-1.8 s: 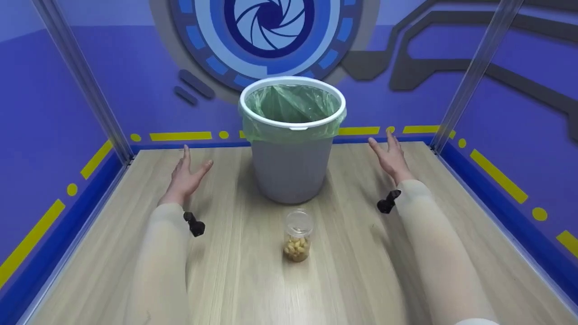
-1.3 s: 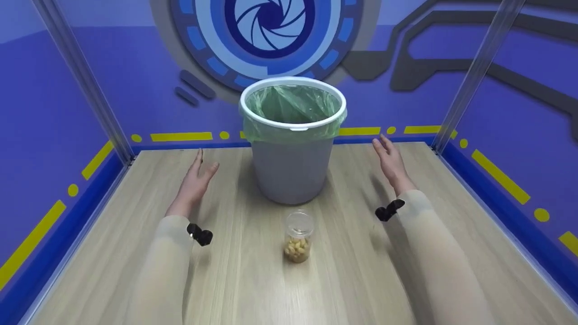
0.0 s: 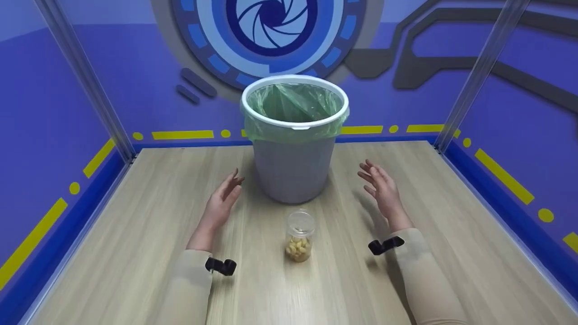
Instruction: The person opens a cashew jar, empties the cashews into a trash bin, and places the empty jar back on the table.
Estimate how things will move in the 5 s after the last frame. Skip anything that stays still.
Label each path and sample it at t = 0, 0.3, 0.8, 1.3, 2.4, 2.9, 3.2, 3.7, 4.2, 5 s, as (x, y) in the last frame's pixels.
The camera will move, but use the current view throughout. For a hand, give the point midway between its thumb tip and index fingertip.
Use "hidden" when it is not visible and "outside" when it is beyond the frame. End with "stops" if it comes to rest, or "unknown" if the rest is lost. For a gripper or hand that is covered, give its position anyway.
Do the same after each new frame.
clear plastic jar of cashews: (299, 243) (299, 243) (299, 243) (299, 243) (298, 245) (297, 243) (293, 239) (289, 231) stops
left hand: (242, 182) (251, 187) (273, 198) (291, 212) (303, 234) (306, 233) stops
right hand: (372, 168) (365, 171) (352, 174) (339, 181) (304, 223) (301, 226) (302, 221) (302, 217) (300, 223) (301, 218)

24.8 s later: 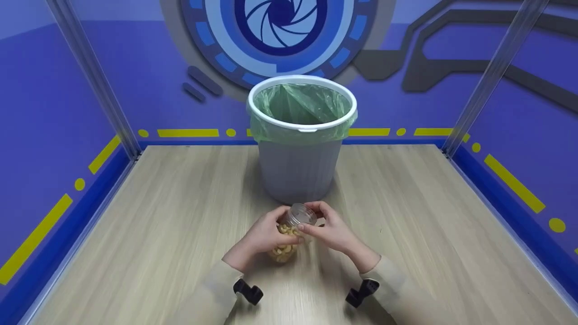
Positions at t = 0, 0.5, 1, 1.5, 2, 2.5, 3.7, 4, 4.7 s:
clear plastic jar lid: (303, 215) (303, 215) (304, 214) (304, 214) (306, 212) (308, 209) (348, 194) (356, 194) (366, 196)
right hand: (305, 219) (305, 218) (306, 219) (308, 218) (309, 216) (313, 213) (352, 197) (359, 198) (370, 200)

